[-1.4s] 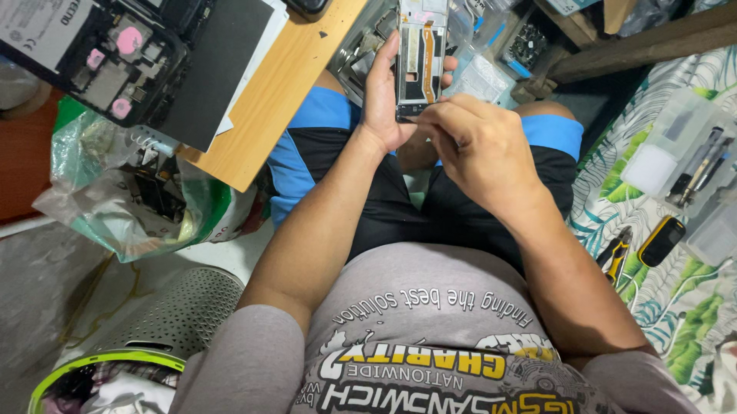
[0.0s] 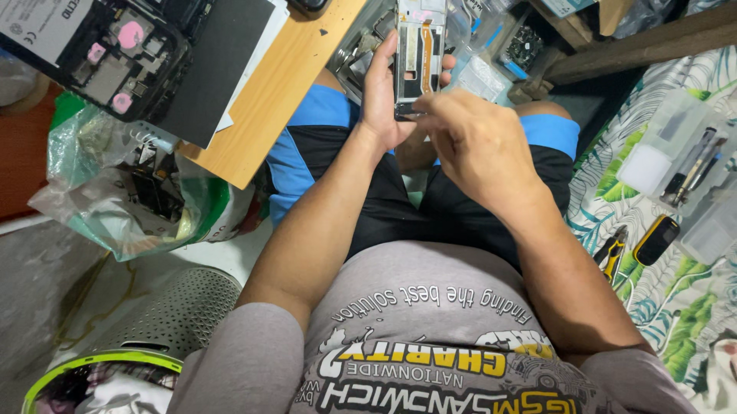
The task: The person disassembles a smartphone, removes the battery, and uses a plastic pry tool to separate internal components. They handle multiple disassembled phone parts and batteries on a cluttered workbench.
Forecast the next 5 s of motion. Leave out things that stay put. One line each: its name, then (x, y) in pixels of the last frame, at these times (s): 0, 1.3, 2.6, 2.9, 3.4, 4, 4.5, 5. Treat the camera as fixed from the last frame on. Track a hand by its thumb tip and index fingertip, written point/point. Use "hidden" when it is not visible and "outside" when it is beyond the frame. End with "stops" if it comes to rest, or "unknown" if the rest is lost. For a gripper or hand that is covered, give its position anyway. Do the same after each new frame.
thin metal pry tool with red cap: (419, 115) (436, 120) (451, 118) (458, 118) (463, 110) (438, 104) (434, 102) (430, 99)
right hand: (425, 124)/(422, 109) (440, 127)/(446, 116) (441, 124)/(442, 104) (447, 121)/(448, 108) (451, 113)/(459, 101) (447, 113)/(443, 105) (446, 103)/(441, 96) (440, 105)/(439, 91)

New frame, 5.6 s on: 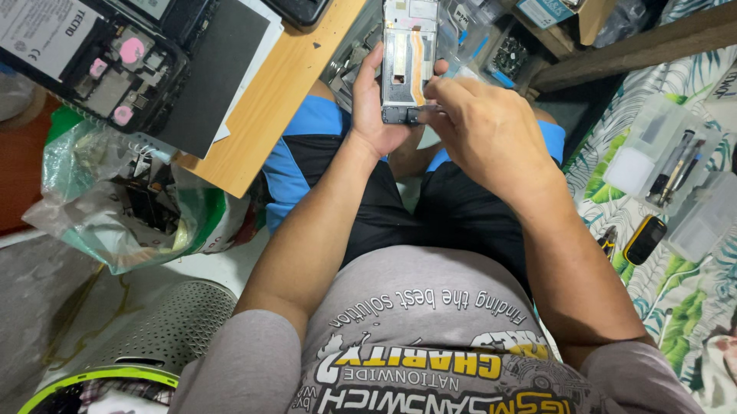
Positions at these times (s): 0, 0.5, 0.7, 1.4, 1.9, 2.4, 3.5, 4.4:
opened smartphone frame with orange flex cable: (409, 59) (409, 59) (409, 59) (408, 56) (405, 55) (402, 51) (394, 58) (401, 71)
thin metal pry tool with red cap: (431, 108) (430, 109) (431, 109) (468, 110) (466, 112) (459, 104) outside hidden
left hand: (375, 45)/(425, 43) (375, 44)/(428, 43) (376, 44)/(428, 42) (373, 44)/(426, 38) (371, 42)/(424, 36) (368, 40)/(420, 34) (372, 36)/(405, 37) (372, 38)/(416, 41)
right hand: (432, 121)/(431, 97) (429, 119)/(428, 102) (427, 122)/(432, 106) (462, 109)/(468, 103) (459, 109)/(464, 103) (448, 98)/(455, 93) outside outside

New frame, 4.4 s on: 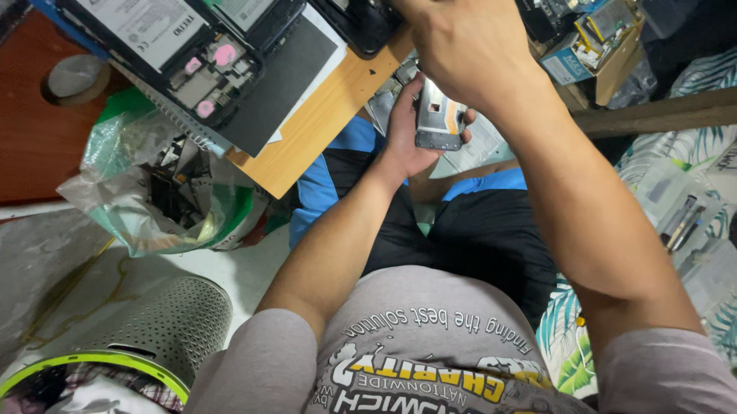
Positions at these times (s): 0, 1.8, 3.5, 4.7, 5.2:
opened smartphone frame with orange flex cable: (440, 106) (433, 97) (431, 96) (434, 84) (439, 71)
left hand: (418, 75)/(457, 82) (412, 75)/(449, 80) (411, 74)/(448, 80) (408, 73)/(450, 79) (410, 79)/(440, 81)
right hand: (422, 28)/(406, 4) (428, 8)/(436, 12) unknown

